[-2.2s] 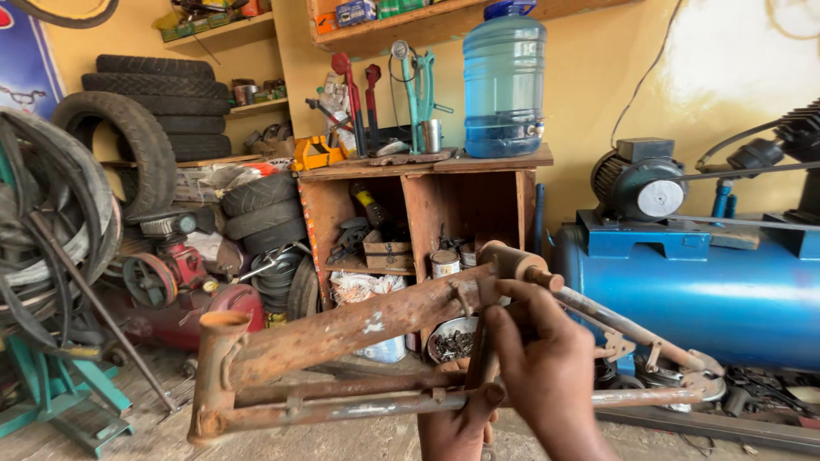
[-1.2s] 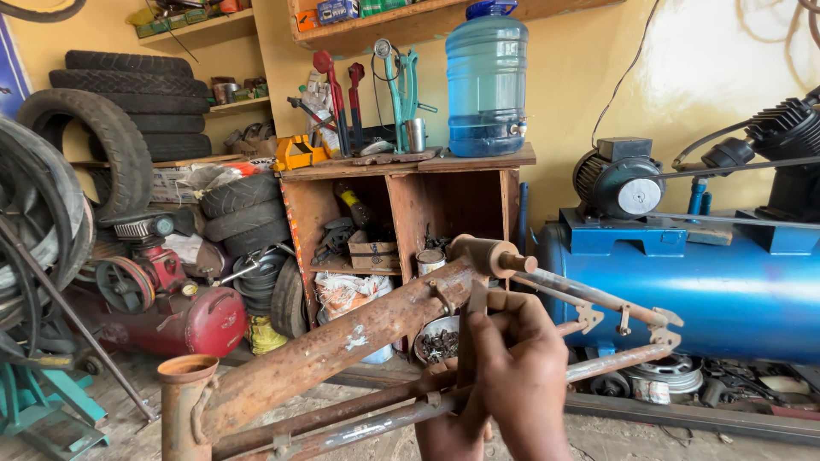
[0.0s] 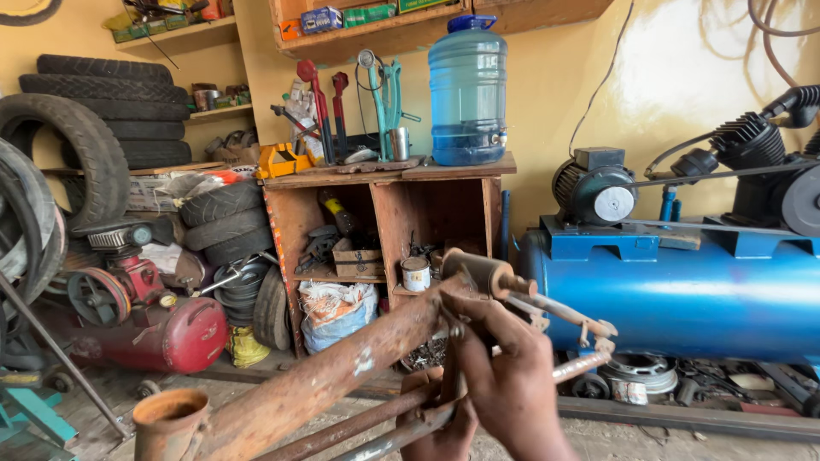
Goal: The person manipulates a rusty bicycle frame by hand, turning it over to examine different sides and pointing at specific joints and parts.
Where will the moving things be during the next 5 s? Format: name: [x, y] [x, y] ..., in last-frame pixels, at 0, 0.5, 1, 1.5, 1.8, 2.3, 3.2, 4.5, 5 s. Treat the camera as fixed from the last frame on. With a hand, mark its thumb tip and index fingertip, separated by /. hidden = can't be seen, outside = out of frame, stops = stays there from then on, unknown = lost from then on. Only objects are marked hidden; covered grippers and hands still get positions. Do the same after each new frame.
rusty bicycle frame: [404, 336] [409, 344] [400, 341] [414, 310] [458, 302] [484, 356] [406, 454] [396, 426] [396, 418]
small piece of sandpaper: [451, 305] [459, 301] [467, 296] [441, 269] [488, 276] [505, 328] [422, 370] [412, 398] [418, 397]
left hand: [474, 396]/[448, 374] [468, 395]/[443, 373] [478, 401]/[454, 386] [489, 420]/[453, 378] [477, 434]/[436, 385] [446, 333]/[448, 333] [396, 399]/[369, 396] [399, 426]/[403, 416] [405, 430]/[410, 393]
right hand: [466, 323]/[458, 297] [505, 307]/[503, 296] [472, 316]/[476, 318] [461, 280]/[452, 286] [492, 291]/[494, 283] [512, 346]/[506, 346] [425, 386]/[427, 367] [415, 412]/[419, 403] [414, 401]/[414, 393]

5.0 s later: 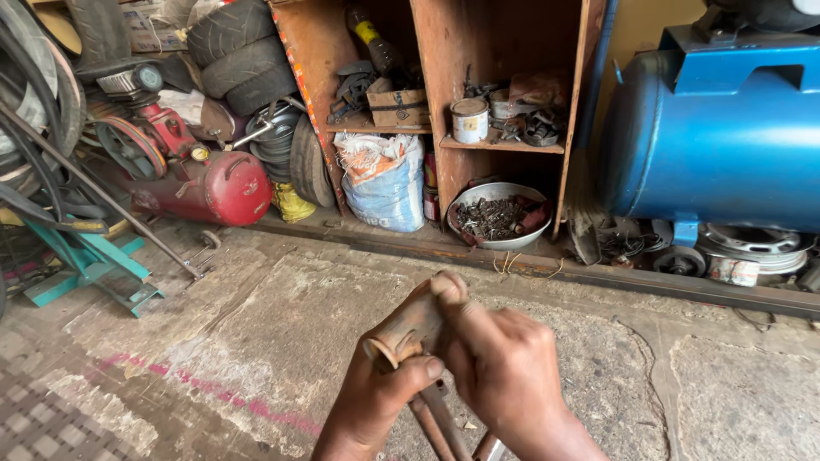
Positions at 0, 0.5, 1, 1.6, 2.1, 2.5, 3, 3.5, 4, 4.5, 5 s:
rusty bicycle frame: [420, 343] [429, 338] [448, 341] [487, 379] [489, 373] [493, 380] [504, 384] [504, 381] [501, 375] [493, 381] [499, 392]
small piece of sandpaper: [458, 308] [467, 307] [475, 307] [507, 293] [499, 303] [499, 293] [506, 296] [513, 294] [529, 299] [509, 318] [495, 368]
left hand: [432, 368]/[445, 303] [447, 374]/[459, 306] [442, 368]/[455, 301] [442, 357]/[458, 305] [452, 349]/[460, 324] [469, 353]/[476, 310] [474, 350]/[477, 302] [469, 352]/[470, 291] [480, 361]/[476, 338] [451, 377]/[454, 306] [455, 373]/[428, 331]
right hand: [451, 317]/[452, 305] [463, 340]/[457, 327] [484, 320]/[492, 322] [524, 303]/[523, 300] [514, 312]/[515, 304] [511, 291]/[516, 303] [513, 298]/[516, 303] [505, 298]/[511, 305] [530, 307]/[524, 307] [517, 323]/[506, 329] [502, 369]/[493, 368]

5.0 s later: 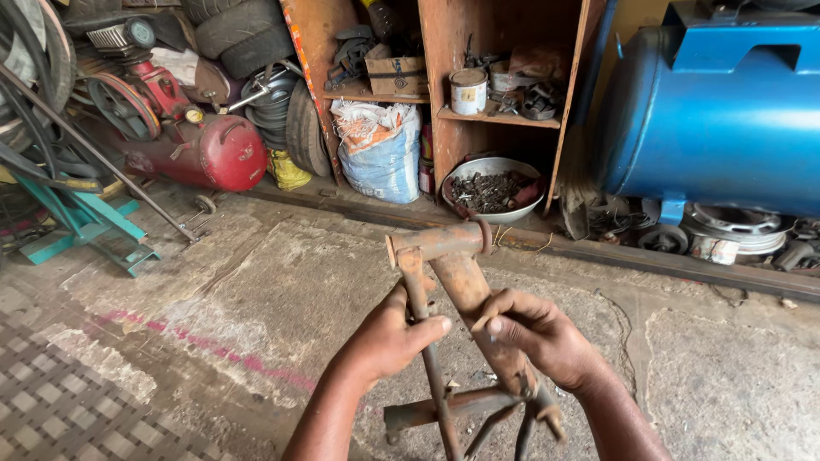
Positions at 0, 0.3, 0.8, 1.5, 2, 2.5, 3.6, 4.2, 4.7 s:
rusty bicycle frame: [487, 343] [498, 338] [593, 241] [726, 204] [721, 165] [706, 176] outside outside outside
small piece of sandpaper: [484, 321] [491, 300] [600, 109] hidden hidden hidden [658, 96] [602, 139] [809, 19]
left hand: [448, 325]/[423, 288] [466, 293]/[441, 267] [587, 323]/[522, 256] [617, 324]/[592, 344] [592, 318]/[556, 334] [440, 280]/[407, 261] [427, 216]/[441, 250] [455, 231]/[436, 212] [484, 251]/[486, 240]
right hand: [491, 322]/[482, 322] [499, 310]/[491, 307] [621, 123]/[602, 129] outside outside outside [655, 123]/[601, 160] [571, 161]/[561, 168] [748, 53]/[693, 71]

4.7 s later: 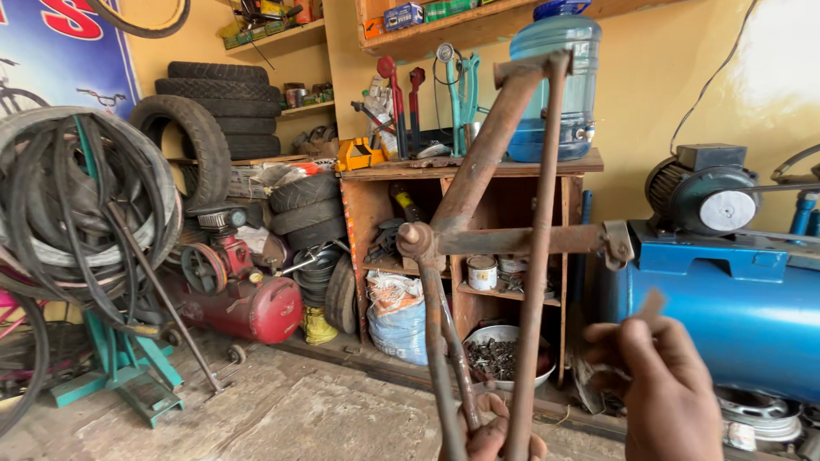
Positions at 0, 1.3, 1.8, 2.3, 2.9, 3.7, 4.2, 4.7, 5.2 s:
rusty bicycle frame: [474, 241] [541, 246] [507, 220] [513, 223] [505, 222] [513, 228] [522, 228] [522, 228] [523, 218]
small piece of sandpaper: [651, 307] [616, 307] [673, 298] [573, 333] [553, 370] hidden hidden hidden hidden
left hand: [506, 422]/[507, 412] [517, 398]/[499, 402] [474, 388]/[462, 381] [485, 386]/[428, 357] [486, 379]/[441, 360] [495, 385]/[451, 357] [489, 389]/[465, 358] [494, 399]/[474, 368] [530, 401]/[467, 375]
right hand: [630, 319]/[609, 321] [595, 319]/[587, 328] [658, 312]/[640, 323] [586, 349]/[579, 332] [561, 377]/[574, 363] [576, 350]/[567, 351] [585, 344]/[590, 338] [613, 341]/[599, 338] [597, 328]/[600, 323]

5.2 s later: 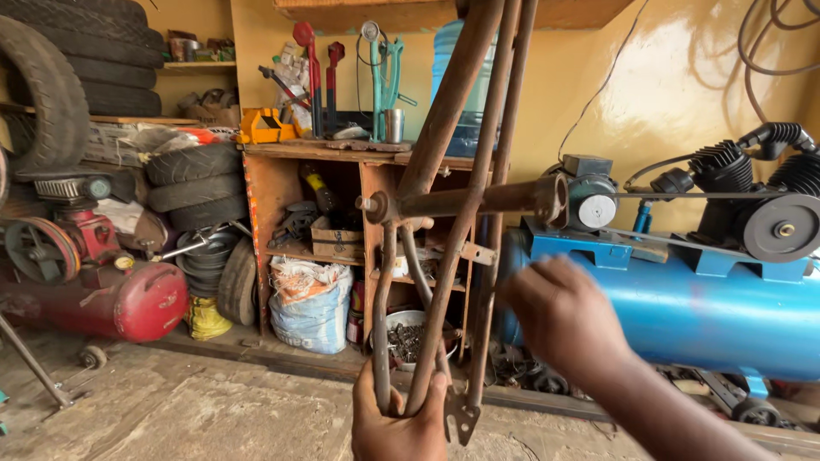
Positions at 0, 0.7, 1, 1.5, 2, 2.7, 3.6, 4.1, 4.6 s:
rusty bicycle frame: [442, 205] [440, 201] [378, 174] [388, 209] [408, 200] [364, 208] [340, 288] [354, 291] [356, 284]
small piece of sandpaper: hidden [478, 338] [495, 302] [469, 283] [487, 274] [461, 290] [417, 300] [392, 306] [378, 332]
left hand: [442, 378]/[383, 358] [430, 368]/[390, 346] [372, 337]/[359, 318] [374, 382]/[383, 351] [390, 359]/[369, 324] [294, 336]/[297, 308] [307, 330]/[338, 375] [303, 345]/[368, 374] [314, 346]/[383, 362]
right hand: [503, 308]/[506, 303] [500, 348]/[490, 345] [514, 320]/[505, 313] [482, 291]/[457, 305] [491, 284]/[479, 300] [471, 306]/[455, 318] [476, 285]/[472, 285] [412, 318]/[401, 309] [462, 370]/[465, 364]

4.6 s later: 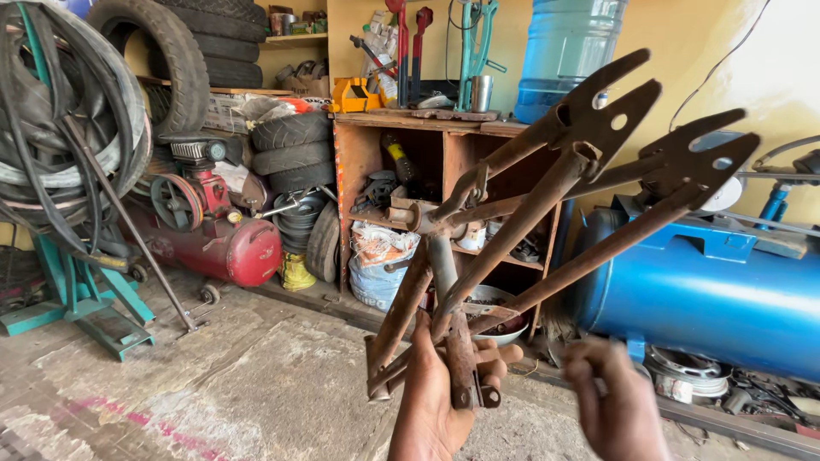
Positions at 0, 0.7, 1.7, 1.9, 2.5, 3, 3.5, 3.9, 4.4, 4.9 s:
rusty bicycle frame: [461, 256] [473, 250] [472, 248] [478, 244] [492, 258] [485, 248] [481, 265] [476, 278] [510, 288] [494, 280]
small piece of sandpaper: [486, 306] [466, 351] hidden hidden hidden hidden hidden [574, 264] [573, 222] [577, 278]
left hand: [418, 312]/[485, 337] [432, 312]/[493, 337] [434, 315]/[496, 339] [433, 321]/[495, 345] [446, 319]/[506, 349] [442, 317]/[507, 354] [457, 310]/[506, 334] [469, 326]/[537, 356] [493, 361]/[463, 336] [527, 383]/[510, 324]
right hand: [572, 356]/[576, 351] [509, 388]/[493, 347] [531, 349]/[501, 350] [537, 342]/[507, 344] [537, 354]/[502, 338] [526, 352]/[514, 306] [514, 349]/[493, 302] [572, 281]/[548, 274] [563, 245]/[554, 251] [579, 293]/[567, 289]

